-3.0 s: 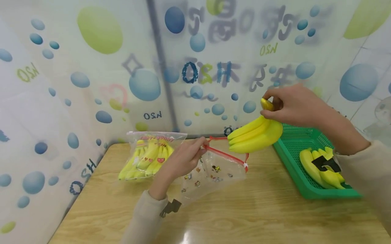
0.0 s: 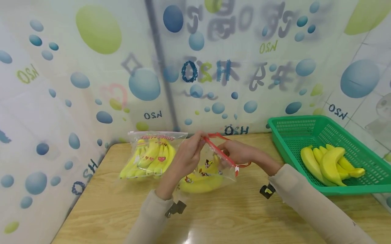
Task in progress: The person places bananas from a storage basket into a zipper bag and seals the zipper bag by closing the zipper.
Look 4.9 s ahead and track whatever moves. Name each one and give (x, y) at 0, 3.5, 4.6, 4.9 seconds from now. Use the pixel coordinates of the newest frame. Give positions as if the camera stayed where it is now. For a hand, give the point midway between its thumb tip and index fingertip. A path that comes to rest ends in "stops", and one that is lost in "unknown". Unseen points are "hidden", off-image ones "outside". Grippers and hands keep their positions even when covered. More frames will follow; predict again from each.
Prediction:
bunch of yellow bananas: (332, 164) (330, 140) (260, 136) (248, 141)
right hand: (214, 163) (333, 125) (263, 114) (252, 123)

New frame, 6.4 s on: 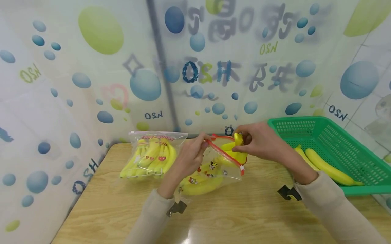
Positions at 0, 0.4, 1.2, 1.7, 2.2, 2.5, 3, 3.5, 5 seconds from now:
bunch of yellow bananas: (231, 153) (229, 155) (231, 153) (229, 155) (229, 156) (232, 150) (224, 154) (214, 163) (206, 165)
right hand: (231, 146) (229, 150) (233, 140) (228, 144) (230, 144) (235, 134) (226, 142) (220, 152) (231, 145)

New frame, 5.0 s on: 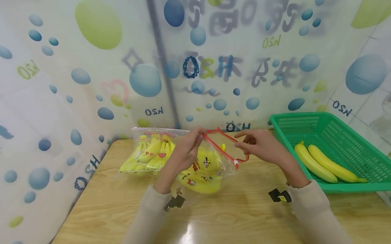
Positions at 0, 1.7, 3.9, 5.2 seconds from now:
single yellow banana: (313, 165) (313, 165) hidden (233, 145)
right hand: (232, 143) (300, 145) unknown

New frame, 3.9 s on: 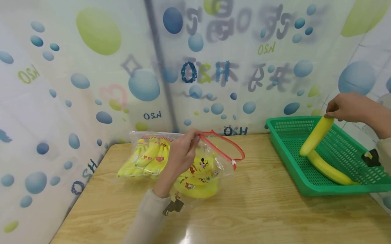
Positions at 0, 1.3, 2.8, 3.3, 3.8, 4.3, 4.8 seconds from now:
single yellow banana: hidden (231, 145) (209, 163) hidden hidden hidden hidden

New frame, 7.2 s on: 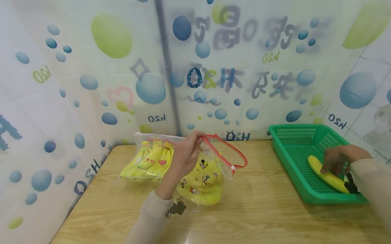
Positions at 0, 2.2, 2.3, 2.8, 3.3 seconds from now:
single yellow banana: (328, 177) (321, 145) (320, 140) (297, 129) (264, 134)
right hand: (320, 171) (331, 125) (331, 121) (309, 108) (278, 114)

